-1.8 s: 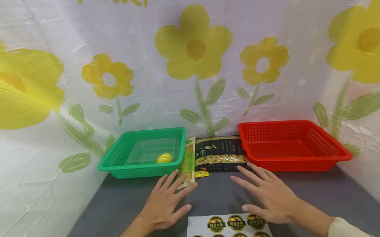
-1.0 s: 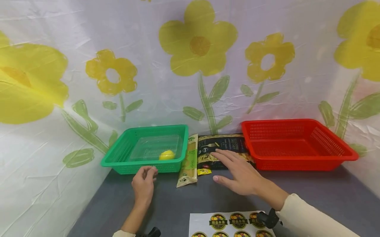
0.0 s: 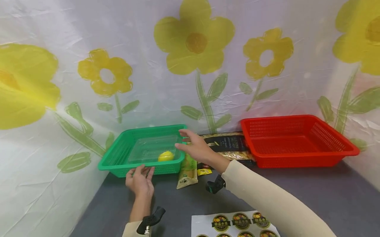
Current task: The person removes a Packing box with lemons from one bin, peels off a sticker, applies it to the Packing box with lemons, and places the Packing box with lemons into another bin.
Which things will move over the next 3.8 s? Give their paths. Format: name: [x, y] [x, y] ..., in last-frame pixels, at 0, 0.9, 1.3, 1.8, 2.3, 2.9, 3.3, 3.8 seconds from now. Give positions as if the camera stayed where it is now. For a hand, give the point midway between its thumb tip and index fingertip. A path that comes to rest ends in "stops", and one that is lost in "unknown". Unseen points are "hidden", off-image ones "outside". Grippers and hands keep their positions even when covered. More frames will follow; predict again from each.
clear plastic box with a lemon: [154, 149] [154, 149] [150, 150] [145, 149] [147, 147] [150, 145] [156, 142] [171, 144]
right hand: [173, 136] [167, 140] [167, 142] [162, 147] [161, 142] [169, 136] [178, 134] [196, 136]

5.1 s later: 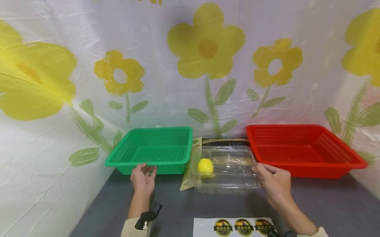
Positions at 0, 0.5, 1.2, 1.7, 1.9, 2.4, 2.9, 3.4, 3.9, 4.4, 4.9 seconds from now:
clear plastic box with a lemon: [227, 169] [230, 182] [230, 186] stops
left hand: [140, 162] [140, 162] [141, 162] [147, 167] [151, 169] [170, 177] [194, 205] [205, 229] [204, 229] [202, 230] [201, 231]
right hand: [248, 165] [255, 177] [254, 182] [254, 179] [256, 177] [246, 184] [226, 208] [217, 228] stops

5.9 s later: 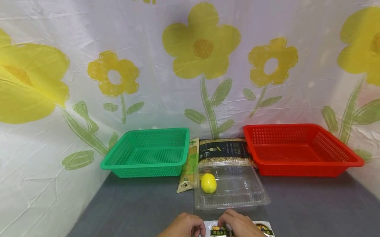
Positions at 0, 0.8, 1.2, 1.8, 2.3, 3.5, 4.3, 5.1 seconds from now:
round black and gold sticker: [219, 230] [218, 230] [218, 226] [234, 181] [233, 172] [225, 172] [227, 175] [226, 176]
left hand: [198, 234] [199, 233] [199, 228] [194, 212] [190, 207] [215, 171] [215, 175] [215, 176]
right hand: [214, 231] [211, 228] [214, 220] [229, 175] [229, 167] [222, 168] stops

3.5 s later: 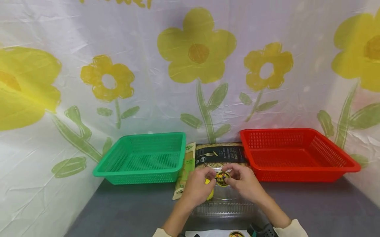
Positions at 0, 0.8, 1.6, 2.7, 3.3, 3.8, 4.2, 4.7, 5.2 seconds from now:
left hand: [211, 177] [212, 181] [212, 182] [211, 182] [209, 178] [196, 175] [192, 178] [190, 179] [191, 181]
right hand: [218, 174] [219, 177] [220, 176] [217, 179] [221, 172] [233, 162] [254, 151] [306, 151] [324, 167]

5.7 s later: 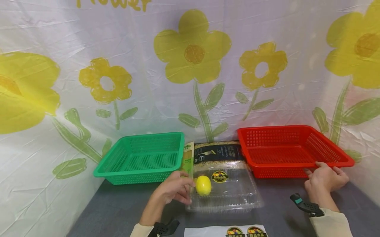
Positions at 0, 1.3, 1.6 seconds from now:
clear plastic box with a lemon: [224, 187] [243, 143] [257, 138]
round black and gold sticker: [220, 176] [238, 133] [252, 127]
left hand: [187, 177] [209, 139] [224, 135]

